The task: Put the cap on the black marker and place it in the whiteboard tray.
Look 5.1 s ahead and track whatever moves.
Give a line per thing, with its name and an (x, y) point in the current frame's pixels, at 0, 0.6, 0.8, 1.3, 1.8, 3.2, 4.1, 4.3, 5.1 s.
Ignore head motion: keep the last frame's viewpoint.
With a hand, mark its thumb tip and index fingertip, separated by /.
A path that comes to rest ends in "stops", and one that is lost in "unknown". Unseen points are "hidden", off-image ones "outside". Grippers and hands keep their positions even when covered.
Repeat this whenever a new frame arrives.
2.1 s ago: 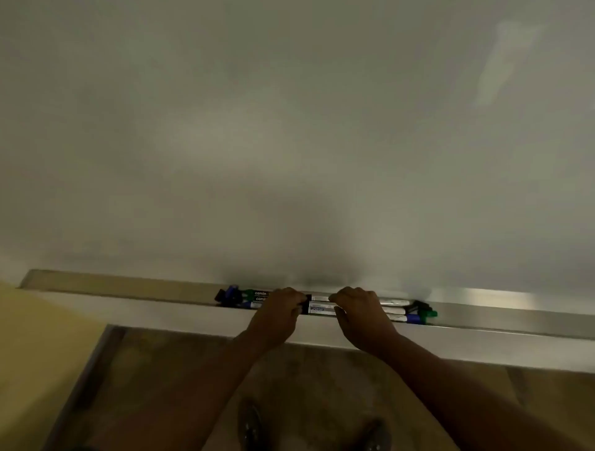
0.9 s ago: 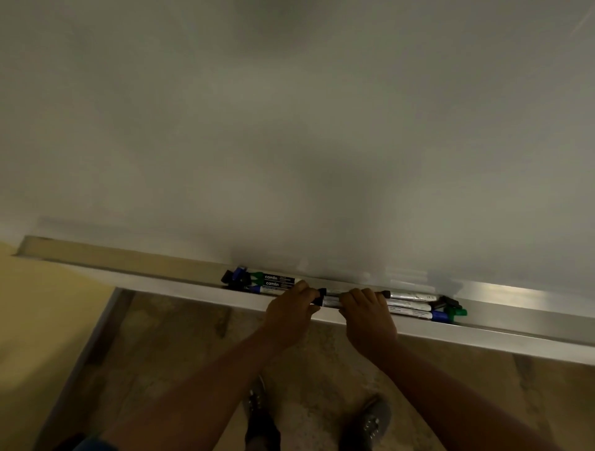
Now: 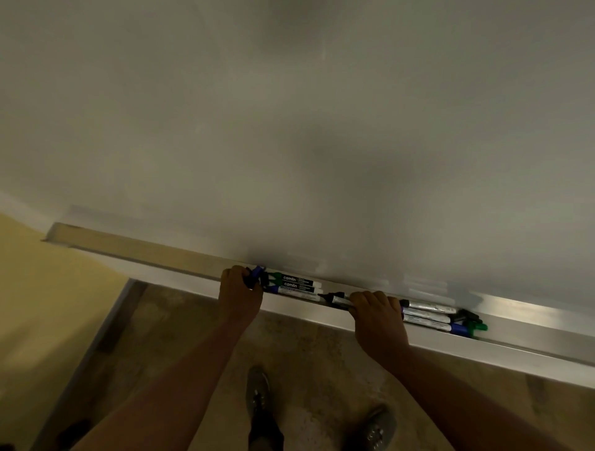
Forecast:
black marker cap: (250, 282) (250, 283) (261, 283) (306, 274) (321, 277) (343, 295) (338, 292) (339, 291) (333, 295)
left hand: (256, 287)/(250, 279) (258, 283)/(251, 275) (268, 278)/(272, 271) (297, 268)/(304, 263) (314, 274)/(317, 271) (341, 295)/(345, 295) (336, 292)/(340, 283) (338, 311)/(340, 305) (316, 287)/(318, 286)
right hand: (355, 318)/(354, 306) (356, 316)/(355, 307) (353, 307)/(350, 300) (355, 306)/(347, 288) (360, 305)/(353, 287) (370, 312)/(362, 295) (376, 326)/(364, 308) (372, 323)/(365, 311) (369, 321)/(370, 310)

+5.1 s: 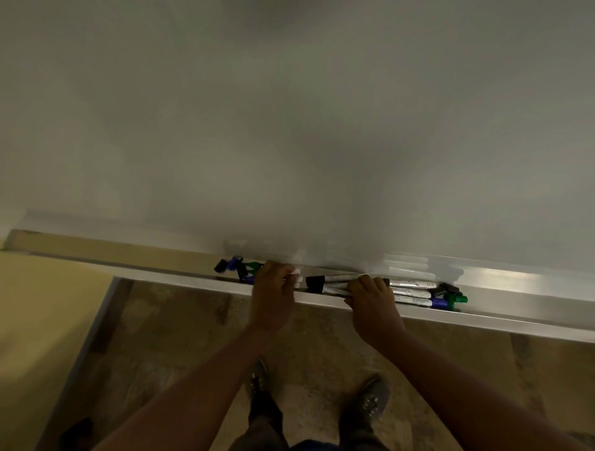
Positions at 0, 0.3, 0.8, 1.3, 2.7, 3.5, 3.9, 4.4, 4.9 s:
black whiteboard marker: (348, 293) (345, 292) (339, 291) (340, 285) (347, 290) (350, 273) (357, 276) (348, 274) (346, 276)
black marker cap: (221, 266) (223, 267) (220, 269) (253, 268) (312, 280) (320, 261) (327, 270) (319, 271) (316, 275)
left hand: (294, 275)/(296, 274) (226, 273)/(224, 263) (215, 280)/(218, 272) (252, 270)/(255, 261) (300, 255)/(302, 291) (301, 265)/(308, 276) (323, 296)/(330, 284) (313, 297)/(330, 284) (308, 302)/(326, 287)
right hand: (351, 304)/(351, 293) (345, 301)/(347, 292) (340, 295)/(342, 290) (343, 289)/(340, 285) (344, 290)/(342, 282) (358, 286)/(354, 271) (371, 297)/(362, 272) (364, 294)/(355, 279) (358, 298)/(353, 289)

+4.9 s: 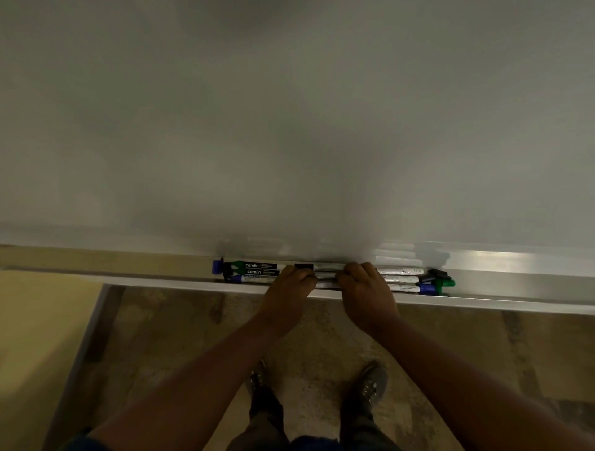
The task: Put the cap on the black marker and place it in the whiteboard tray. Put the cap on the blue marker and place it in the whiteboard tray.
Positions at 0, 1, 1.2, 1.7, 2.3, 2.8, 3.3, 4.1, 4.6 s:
black marker cap: (227, 270) (227, 270) (227, 270) (218, 266) (231, 264) (274, 260) (298, 267) (302, 280) (303, 279)
left hand: (296, 296)/(314, 280) (320, 289)/(321, 279) (306, 285)/(300, 265) (223, 264)/(220, 280) (240, 263)/(236, 272) (268, 258)/(270, 249) (287, 260)/(294, 260) (290, 264)/(291, 294) (299, 280)/(309, 272)
right hand: (346, 289)/(340, 281) (329, 294)/(330, 284) (329, 295)/(329, 282) (325, 291)/(326, 281) (325, 287)/(325, 276) (322, 279)/(320, 267) (320, 282)/(321, 268) (320, 292)/(323, 285) (336, 290)/(329, 274)

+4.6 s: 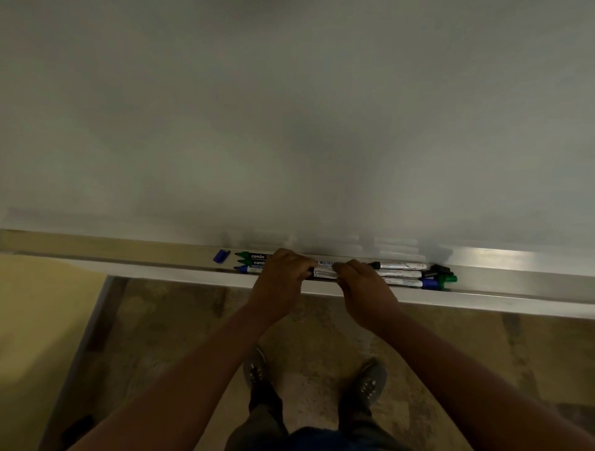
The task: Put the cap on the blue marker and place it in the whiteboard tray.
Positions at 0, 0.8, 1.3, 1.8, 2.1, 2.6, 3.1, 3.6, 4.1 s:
black whiteboard marker: (396, 273) (396, 273) (394, 273) (395, 274) (397, 273) (381, 278) (362, 279) (446, 290) (502, 305)
left hand: (304, 271)/(314, 263) (311, 270)/(312, 260) (352, 286)/(353, 275) (369, 284)/(366, 276) (370, 282)/(368, 278) (320, 267)/(319, 266) (274, 282)/(274, 269) (385, 281)/(385, 275) (426, 277)/(429, 277)
right hand: (340, 282)/(334, 266) (356, 288)/(347, 276) (396, 287)/(396, 281) (406, 285)/(404, 278) (401, 288)/(400, 279) (387, 288)/(383, 275) (362, 288)/(363, 279) (446, 297)/(450, 290) (495, 307)/(499, 305)

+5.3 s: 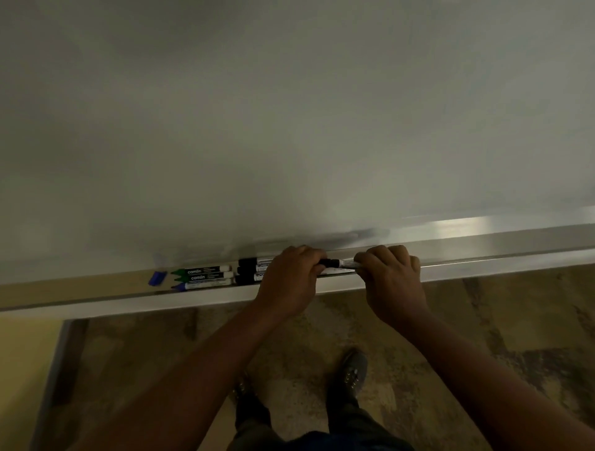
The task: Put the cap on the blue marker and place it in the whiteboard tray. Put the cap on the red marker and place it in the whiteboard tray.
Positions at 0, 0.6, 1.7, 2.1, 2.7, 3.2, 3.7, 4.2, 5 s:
black whiteboard marker: (355, 265) (331, 267) (332, 260) (334, 254) (338, 254) (332, 255) (339, 255) stops
black marker cap: (328, 263) (304, 262) hidden hidden hidden hidden (317, 259) stops
black marker cap: (373, 250) (373, 250) (373, 250) (373, 250) (376, 252) (350, 253) (268, 277) (253, 278) (230, 280)
left hand: (321, 263)/(326, 257) (291, 237)/(295, 277) (309, 277)/(321, 259) (315, 273)/(326, 258) (332, 274)/(330, 257) (327, 273)/(325, 251) (220, 275)/(223, 268) (155, 288)/(161, 280) (227, 280)/(232, 272)
right hand: (361, 272)/(359, 260) (325, 270)/(324, 259) (383, 269)/(381, 254) (386, 271)/(381, 261) (370, 253)/(378, 256) (343, 259)/(349, 255) (256, 281)/(254, 271) (223, 291)/(217, 276) (278, 282)/(273, 273)

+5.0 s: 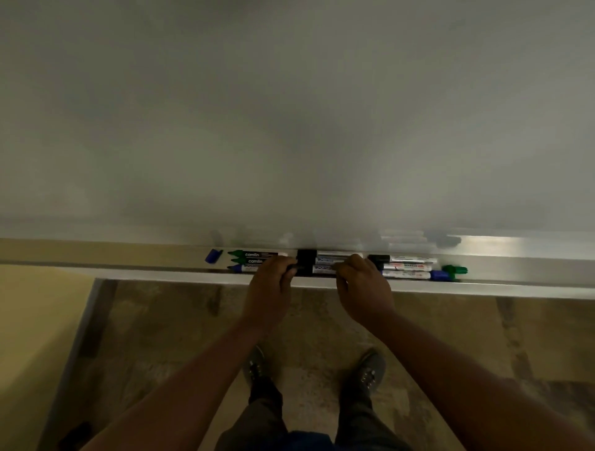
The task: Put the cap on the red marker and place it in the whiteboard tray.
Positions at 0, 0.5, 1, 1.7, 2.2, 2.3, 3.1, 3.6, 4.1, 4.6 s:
black whiteboard marker: (402, 267) (402, 267) (401, 267) (403, 267) (403, 267) (403, 267) (401, 264) (394, 257) (386, 258) (382, 258)
black marker cap: (292, 269) (329, 274) (371, 262) (371, 260) (371, 261) (371, 260) (369, 257) (358, 253) (358, 254) (352, 254)
left hand: (290, 268)/(295, 260) (322, 274)/(327, 267) (374, 261)/(376, 259) (371, 260)/(375, 261) (372, 261)/(376, 263) (372, 260)/(376, 262) (365, 255)/(371, 256) (350, 249)/(357, 249) (346, 243)/(351, 253) (338, 228)/(336, 267)
right hand: (340, 278)/(334, 268) (397, 277)/(395, 268) (435, 269)/(435, 278) (429, 265)/(427, 267) (430, 266)/(427, 268) (430, 266)/(427, 268) (430, 264)/(428, 265) (423, 256)/(420, 257) (406, 259)/(402, 260) (390, 259)/(378, 254)

